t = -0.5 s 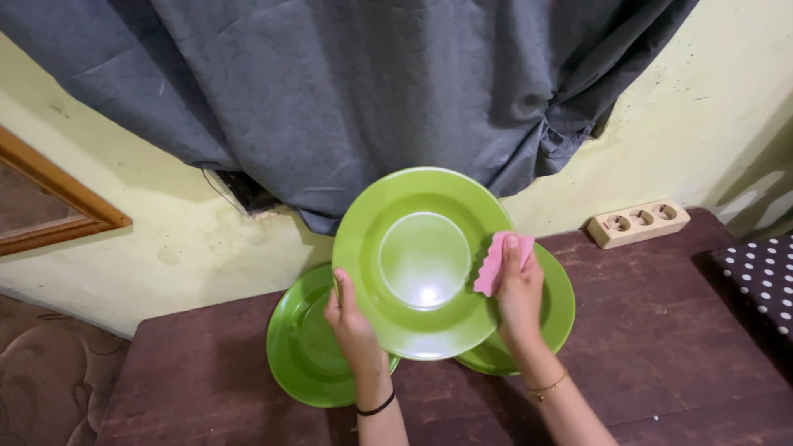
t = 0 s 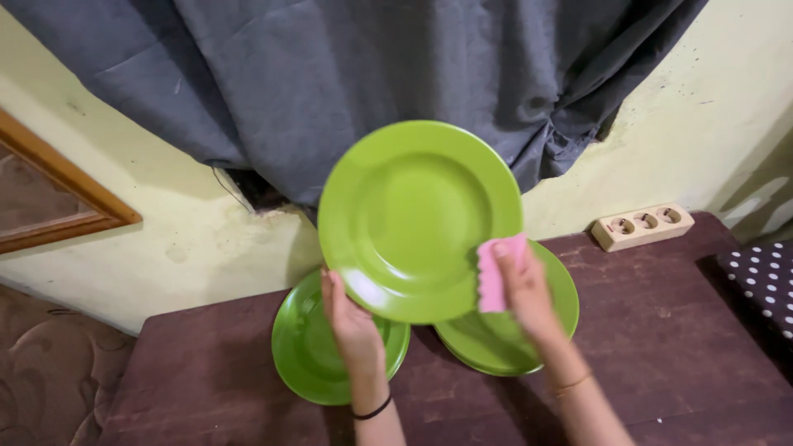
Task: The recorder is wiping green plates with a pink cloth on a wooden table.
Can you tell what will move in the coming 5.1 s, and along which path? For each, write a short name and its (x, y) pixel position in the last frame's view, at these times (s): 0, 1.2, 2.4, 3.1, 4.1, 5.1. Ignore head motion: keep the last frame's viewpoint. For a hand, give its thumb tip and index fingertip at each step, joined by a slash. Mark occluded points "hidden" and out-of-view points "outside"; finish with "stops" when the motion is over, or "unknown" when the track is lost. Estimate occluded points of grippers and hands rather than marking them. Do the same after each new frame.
green plate: (420, 222) (436, 262) (424, 254) (351, 304) (333, 331) (333, 331)
green plate: (506, 310) (506, 310) (506, 310) (506, 310) (506, 310) (498, 283)
pink cloth: (499, 271) (516, 260) (498, 269) (415, 326) (540, 259) (552, 248)
left hand: (326, 279)/(333, 252) (355, 272)/(360, 257) (347, 274)/(365, 270) (275, 313)/(264, 307) (361, 296)/(358, 300) (425, 268)/(407, 256)
right hand: (499, 245)/(484, 256) (516, 234)/(502, 243) (501, 245)/(486, 257) (417, 300)/(415, 308) (553, 234)/(540, 224) (579, 245)/(563, 230)

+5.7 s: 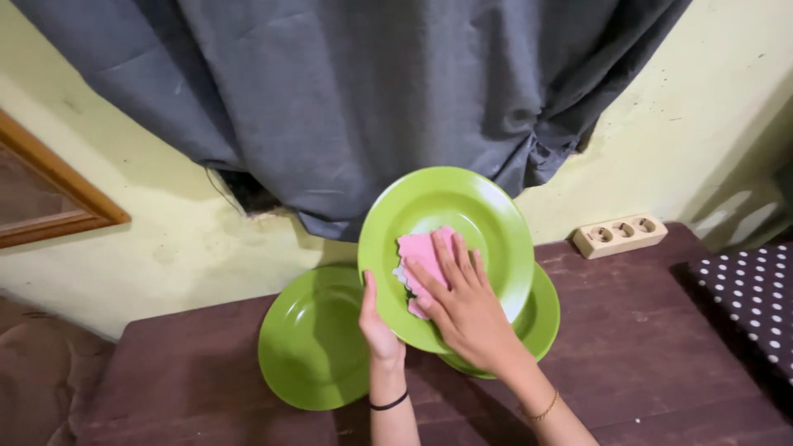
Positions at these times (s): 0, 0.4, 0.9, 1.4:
green plate: (446, 259) (445, 261) (405, 255) (423, 257)
pink cloth: (425, 266) (403, 270) (420, 300) (416, 282)
left hand: (369, 277)/(392, 252) (363, 279)/(388, 256) (332, 280)/(363, 257) (339, 285)/(363, 256)
right hand: (422, 298)/(411, 256) (390, 312)/(401, 247) (410, 333)/(410, 272) (409, 318)/(408, 258)

